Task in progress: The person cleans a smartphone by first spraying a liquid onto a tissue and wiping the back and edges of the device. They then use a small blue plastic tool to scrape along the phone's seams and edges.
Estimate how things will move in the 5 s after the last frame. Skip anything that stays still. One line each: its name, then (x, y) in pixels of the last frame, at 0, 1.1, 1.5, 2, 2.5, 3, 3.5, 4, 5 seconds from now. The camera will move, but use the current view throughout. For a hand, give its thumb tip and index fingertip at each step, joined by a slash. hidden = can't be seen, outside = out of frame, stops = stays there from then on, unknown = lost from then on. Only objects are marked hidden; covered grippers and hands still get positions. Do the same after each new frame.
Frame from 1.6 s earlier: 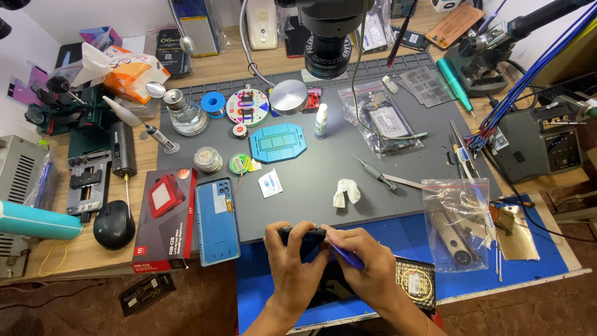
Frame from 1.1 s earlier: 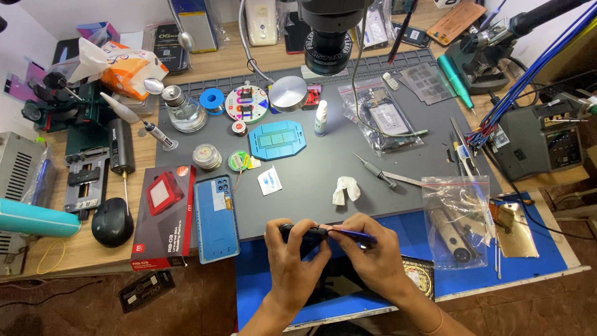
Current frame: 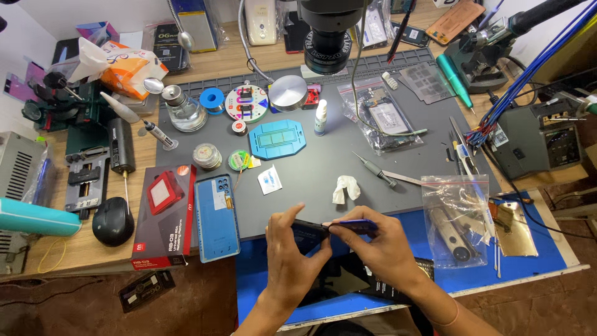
black smartphone: (309, 233) (309, 234) (307, 236) (307, 237) (308, 238) (297, 204) (304, 200) (302, 202) (308, 200)
blue-handled pry tool: (354, 226) (347, 242) (337, 245) (329, 252) (359, 256) (390, 199) (379, 197) (376, 201) (385, 197)
left hand: (324, 238)/(303, 208) (332, 244)/(303, 213) (328, 244)/(305, 215) (319, 244)/(306, 216) (331, 250)/(303, 207) (325, 214)/(334, 180) (330, 209)/(334, 182) (330, 212)/(335, 184) (340, 211)/(346, 184)
right hand: (333, 230)/(335, 226) (327, 238)/(329, 234) (320, 239)/(323, 234) (320, 244)/(318, 236) (333, 245)/(339, 236) (362, 197)/(368, 197) (355, 196)/(355, 195) (351, 199)/(354, 194) (364, 194)/(366, 194)

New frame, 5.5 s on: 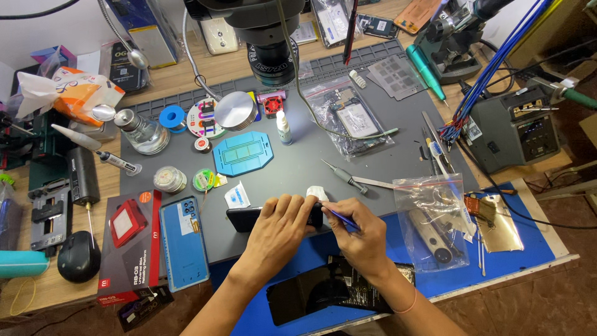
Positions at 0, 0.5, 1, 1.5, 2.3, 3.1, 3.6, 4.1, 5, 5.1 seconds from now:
black smartphone: (275, 217) (243, 204) (249, 243) (233, 233) (218, 234) (241, 233) (243, 233) (246, 233) (238, 254) (241, 253)
blue-handled pry tool: (344, 220) (360, 209) (326, 178) (326, 183) (326, 183) (326, 183) (326, 181) (326, 181) (321, 262) (308, 282)
left hand: (312, 226)/(313, 198) (267, 211)/(230, 156) (220, 216)/(221, 195) (228, 224)/(217, 213) (225, 229)/(206, 221) (209, 226)/(197, 217) (208, 225)/(202, 217) (214, 224)/(200, 208) (269, 253)/(212, 237) (271, 253)/(216, 234)
right hand: (327, 213)/(329, 208) (340, 220)/(353, 190) (325, 194)/(324, 178) (249, 239)/(241, 236) (234, 245)/(220, 228) (350, 182)/(341, 171) (336, 190)/(336, 170) (332, 189)/(334, 173) (304, 254)/(307, 245) (289, 269)/(293, 263)

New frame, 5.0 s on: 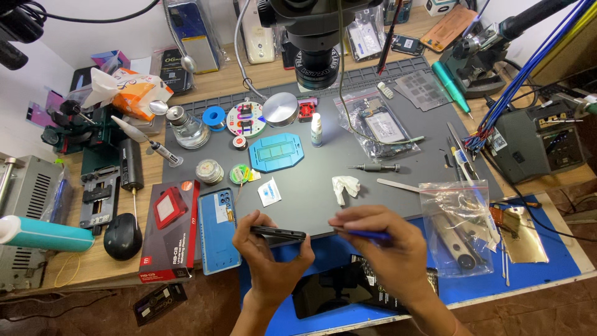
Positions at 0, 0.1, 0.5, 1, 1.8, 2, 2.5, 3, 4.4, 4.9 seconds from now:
black smartphone: (278, 235) (280, 235) (286, 238) (292, 242) (297, 244) (303, 229) (309, 211) (310, 212) (305, 205) (299, 205)
blue-handled pry tool: (367, 234) (355, 251) (340, 270) (331, 278) (323, 281) (355, 257) (382, 200) (391, 199) (362, 201) (352, 206)
left hand: (304, 239)/(258, 217) (306, 239)/(261, 215) (312, 241)/(270, 222) (318, 243)/(281, 228) (314, 242)/(299, 222) (336, 237)/(316, 208) (342, 223)/(345, 186) (345, 223)/(342, 199) (330, 219)/(323, 190) (324, 215)/(320, 187)
right hand: (343, 235)/(348, 226) (329, 247)/(335, 240) (323, 259)/(318, 248) (319, 268)/(311, 250) (314, 266)/(303, 251) (334, 244)/(329, 233) (359, 201)/(356, 195) (368, 201)/(365, 199) (335, 202)/(336, 196) (330, 202)/(330, 193)

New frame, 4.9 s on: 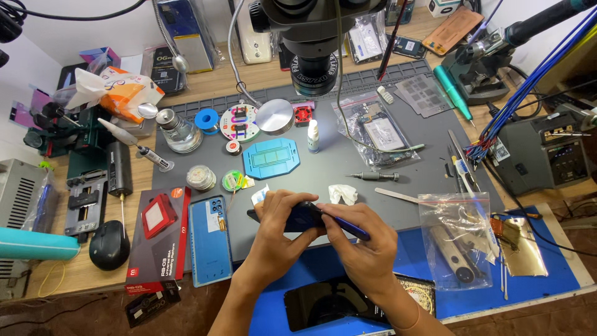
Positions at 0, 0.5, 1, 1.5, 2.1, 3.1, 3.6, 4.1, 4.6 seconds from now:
black smartphone: (294, 217) (292, 218) (308, 217) (315, 221) (317, 221) (313, 221) stops
blue-handled pry tool: (350, 227) (346, 233) (389, 214) (392, 221) (393, 220) (368, 229) (375, 236) (366, 243) (372, 234)
left hand: (320, 228)/(317, 199) (322, 222)/(319, 199) (348, 226)/(345, 203) (361, 215)/(354, 210) (361, 214)/(354, 211) (356, 216)/(353, 211) (368, 219)/(342, 215) (351, 218)/(344, 213) (358, 216)/(345, 215)
right hand: (327, 217)/(326, 208) (328, 215)/(329, 208) (366, 212)/(363, 206) (372, 217)/(369, 213) (372, 217)/(369, 212) (373, 229)/(359, 215) (376, 231)/(362, 219) (365, 230)/(355, 220) (375, 234)/(357, 219)

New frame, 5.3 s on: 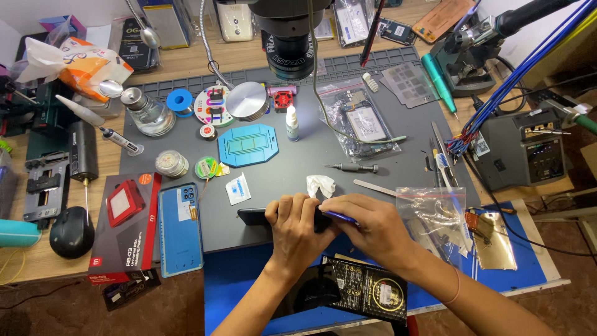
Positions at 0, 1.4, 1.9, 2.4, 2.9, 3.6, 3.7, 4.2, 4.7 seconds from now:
black smartphone: (284, 217) (250, 217) (256, 215) (262, 211) (276, 210) (285, 210) stops
blue-handled pry tool: (341, 217) (299, 224) (301, 231) (312, 227) (349, 205) (361, 210) (362, 208) (369, 212) (369, 208)
left hand: (332, 214)/(318, 209) (244, 206)/(268, 199) (257, 205)/(280, 199) (278, 201)/(291, 194) (326, 216)/(306, 196) (333, 200)/(325, 198) (335, 200)/(325, 199) (334, 202)/(326, 209) (334, 203)/(327, 210)
right hand: (331, 214)/(323, 208) (275, 220)/(272, 211) (280, 217)/(278, 210) (300, 211)/(297, 202) (325, 202)/(321, 196) (340, 202)/(342, 198) (341, 201)/(341, 196) (346, 208)/(344, 201) (345, 209)/(343, 202)

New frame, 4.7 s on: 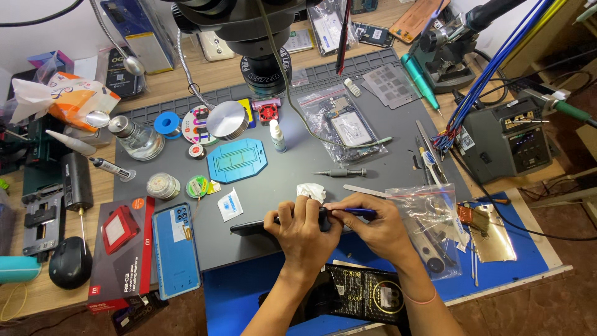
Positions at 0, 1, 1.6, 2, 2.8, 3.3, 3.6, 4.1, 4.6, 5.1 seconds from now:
black smartphone: (279, 224) (256, 224) (249, 268) (247, 271) (238, 276) (239, 276) (261, 274) (261, 272) (270, 274) (254, 281)
blue-handled pry tool: (358, 213) (353, 198) (348, 200) (348, 200) (348, 200) (348, 200) (352, 196) (351, 200) (316, 264) (281, 287)
left hand: (324, 210)/(318, 217) (232, 190)/(237, 191) (232, 258)/(240, 257) (234, 268)/(234, 263) (249, 262)/(244, 269) (248, 263)/(243, 271) (254, 261)/(247, 266) (277, 260)/(251, 258) (286, 264)/(269, 256) (271, 270)/(250, 262)
right hand: (335, 215)/(332, 209) (339, 208)/(344, 180) (268, 268)/(256, 257) (261, 266)/(249, 259) (253, 268)/(250, 265) (255, 267)/(250, 262) (336, 199)/(352, 173) (338, 205)/(346, 189) (299, 263)/(296, 255) (267, 282)/(265, 276)

